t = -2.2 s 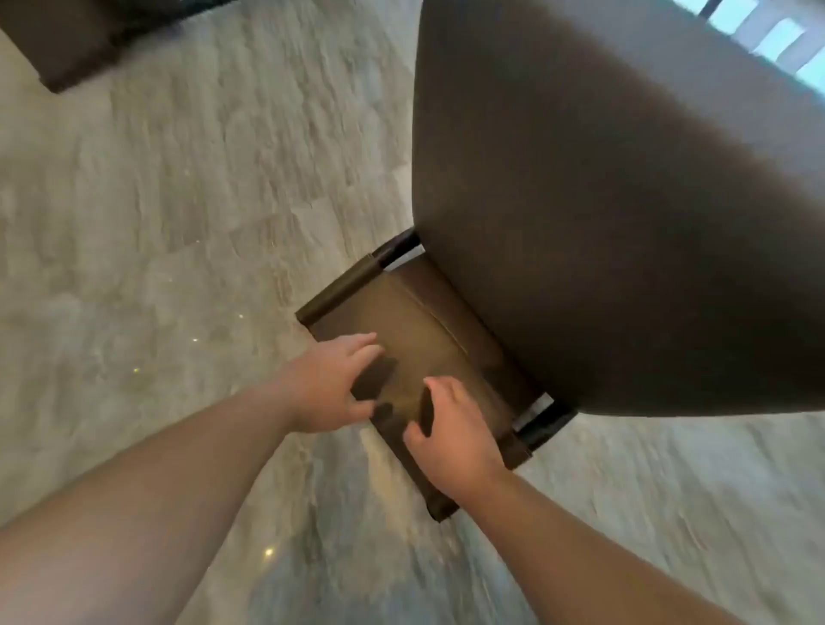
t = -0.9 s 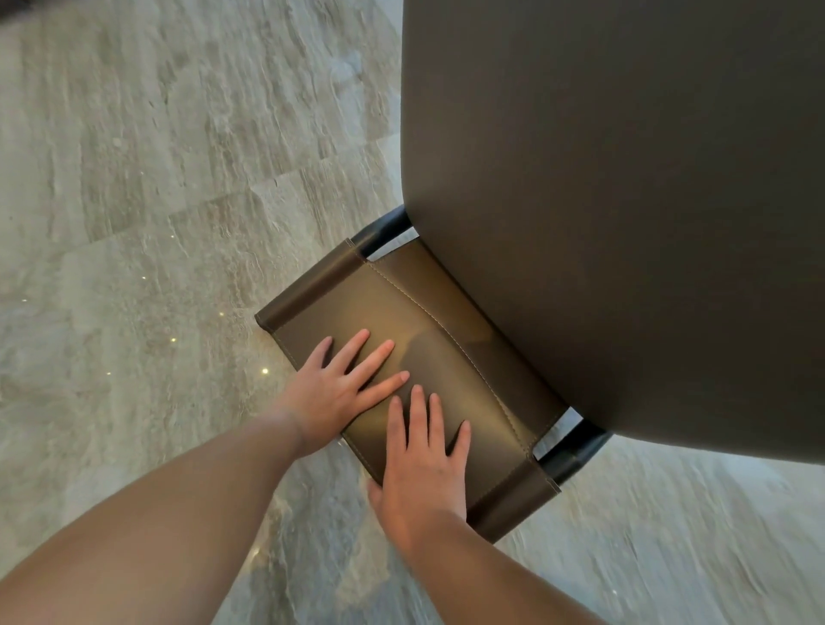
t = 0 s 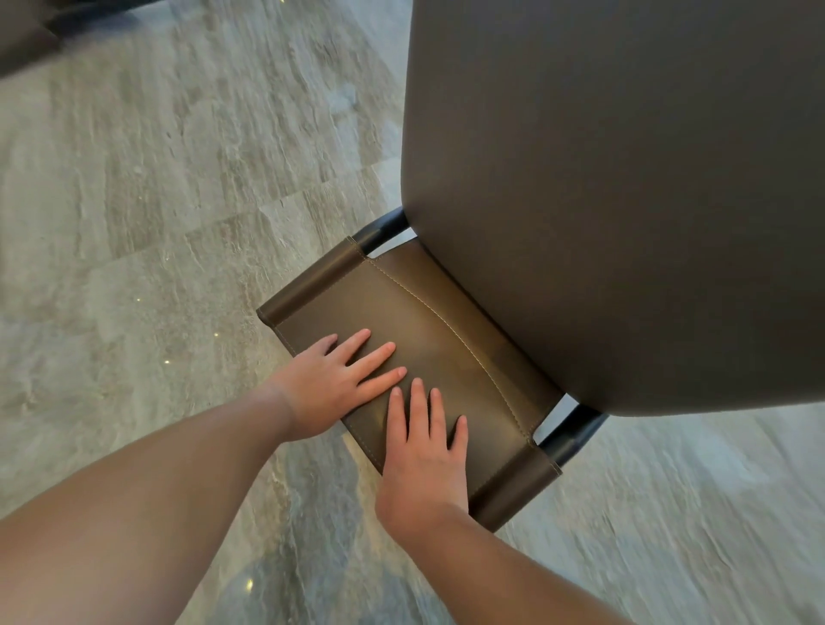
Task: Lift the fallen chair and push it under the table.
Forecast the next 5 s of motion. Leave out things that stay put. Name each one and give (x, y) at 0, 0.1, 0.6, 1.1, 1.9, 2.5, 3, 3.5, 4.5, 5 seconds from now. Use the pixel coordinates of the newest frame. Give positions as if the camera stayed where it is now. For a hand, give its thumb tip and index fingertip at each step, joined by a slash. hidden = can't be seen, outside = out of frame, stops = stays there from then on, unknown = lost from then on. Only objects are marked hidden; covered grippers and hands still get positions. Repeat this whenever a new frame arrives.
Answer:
brown leather bar chair with black legs: (548, 258) (561, 244) (717, 107) outside hidden hidden hidden hidden hidden hidden
left hand: (348, 396)/(402, 362) (350, 392)/(407, 358) (371, 350)/(470, 306) (543, 93)/(760, 61) unknown
right hand: (393, 469)/(404, 384) (392, 471)/(410, 382) (459, 466)/(473, 331) outside unknown

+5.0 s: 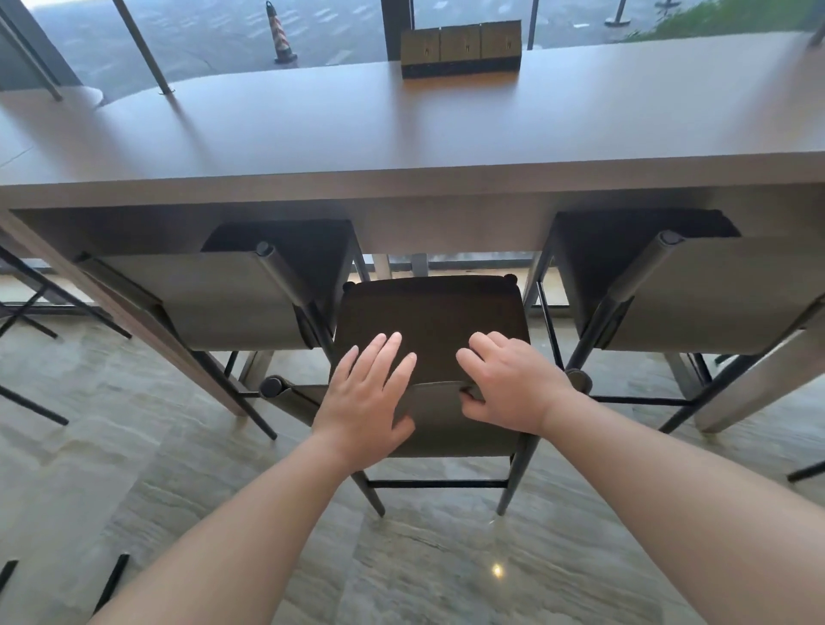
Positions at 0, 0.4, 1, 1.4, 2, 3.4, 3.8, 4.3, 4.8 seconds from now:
brown leather bar chair with black legs: (434, 384) (416, 393) (415, 390) (409, 380) (440, 366) (413, 285) (413, 271) (410, 252) (407, 247)
left hand: (404, 420)/(405, 357) (346, 436)/(362, 368) (290, 404)/(349, 386) (295, 391)/(355, 377) (349, 379)/(404, 374) (368, 247)/(353, 184) (367, 232)/(357, 173) (363, 199)/(347, 162) (355, 201)/(341, 153)
right hand: (469, 398)/(482, 377) (479, 407)/(487, 391) (558, 417)/(475, 385) (554, 403)/(474, 381) (569, 409)/(518, 376) (507, 296)/(505, 250) (498, 270)/(498, 227) (482, 238)/(480, 196) (471, 238)/(466, 187)

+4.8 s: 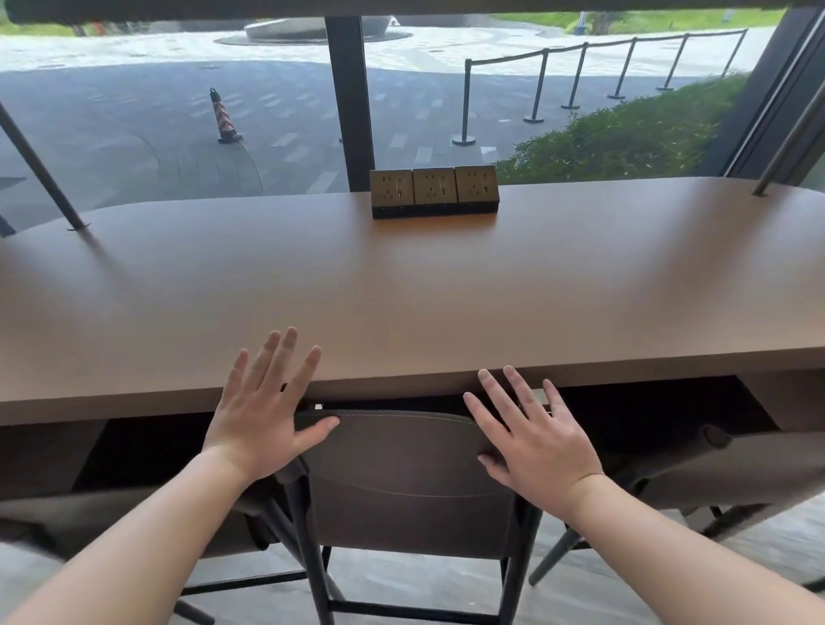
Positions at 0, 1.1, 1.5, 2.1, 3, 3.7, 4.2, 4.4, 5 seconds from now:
brown leather bar chair with black legs: (410, 479) (430, 479) (414, 471) (401, 476) (411, 475) (416, 470) (413, 452) stops
left hand: (334, 416)/(312, 346) (376, 430)/(344, 360) (354, 413)/(330, 347) (332, 438)/(309, 370) (368, 466)/(337, 407) (367, 471)/(343, 405) (332, 481)/(320, 441) (220, 531)/(217, 491) unknown
right hand: (487, 450)/(477, 390) (522, 429)/(510, 376) (520, 457)/(518, 401) (508, 475)/(490, 434) (531, 476)/(514, 435) (530, 478)/(513, 430) (450, 491)/(440, 438) (339, 526)/(325, 461) unknown

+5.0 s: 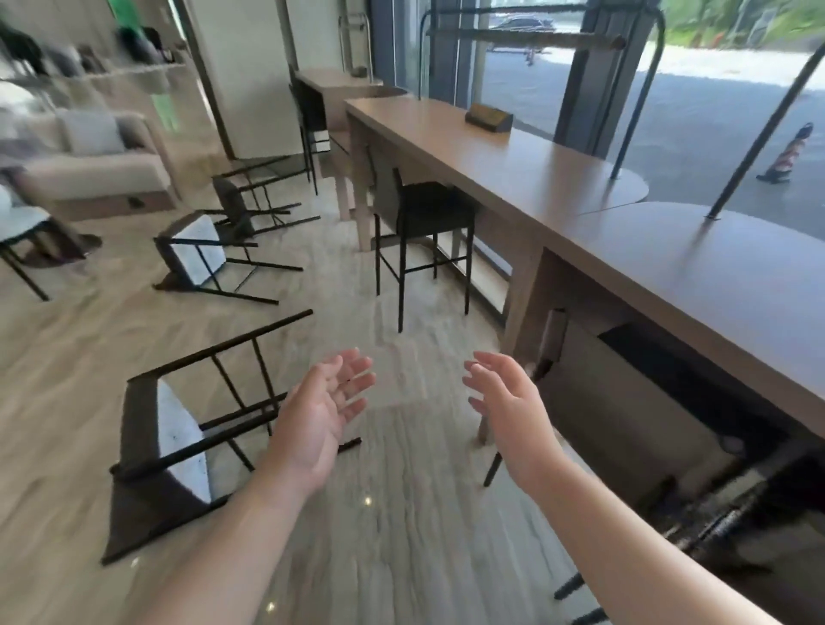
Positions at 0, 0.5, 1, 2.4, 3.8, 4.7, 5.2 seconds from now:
left hand: (336, 364)/(359, 354) outside/(33, 340) outside outside outside (82, 399)/(88, 399) (111, 457)/(123, 451)
right hand: (474, 368)/(470, 355) (173, 316)/(169, 313) (22, 330)/(12, 331) outside outside (78, 409)/(92, 408) (107, 464)/(124, 460)

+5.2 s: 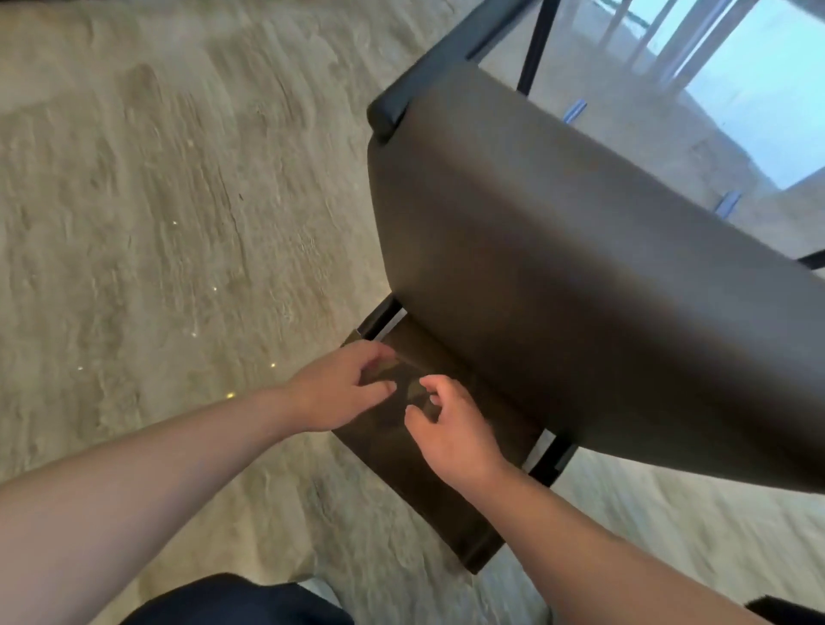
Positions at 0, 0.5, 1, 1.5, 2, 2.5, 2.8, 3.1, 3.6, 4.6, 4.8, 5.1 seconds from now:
brown leather bar chair with black legs: (567, 296) (520, 323) (510, 337) (510, 339) (512, 333) (508, 336) (512, 335) (513, 335) (520, 319) outside outside hidden
left hand: (394, 383)/(400, 358) (385, 465)/(406, 415) (373, 470)/(412, 443) (371, 482)/(422, 466) (363, 469)/(407, 456) (369, 457)/(404, 427) (364, 467)/(408, 431) (368, 464)/(413, 433) (354, 461)/(409, 430) (635, 139)/(752, 110) outside unknown
right hand: (406, 403)/(417, 376) (413, 474)/(430, 429) (403, 504)/(419, 446) (401, 513)/(431, 454) (402, 509)/(415, 450) (398, 513)/(404, 448) (394, 505)/(426, 437) (416, 514)/(429, 449) (409, 513)/(419, 447) outside unknown

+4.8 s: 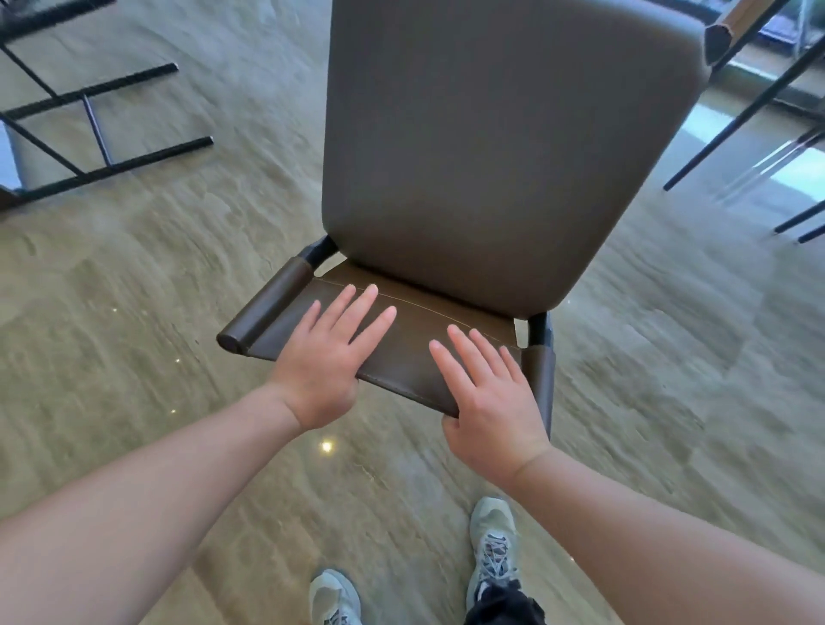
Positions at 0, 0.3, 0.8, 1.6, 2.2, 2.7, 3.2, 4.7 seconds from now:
brown leather bar chair with black legs: (477, 200) (517, 76) outside outside outside outside outside outside
left hand: (337, 370)/(381, 312) (366, 249)/(402, 163) (425, 29)/outside outside outside outside outside outside
right hand: (460, 426)/(439, 352) (513, 314)/(494, 235) (591, 48)/outside outside outside outside outside outside

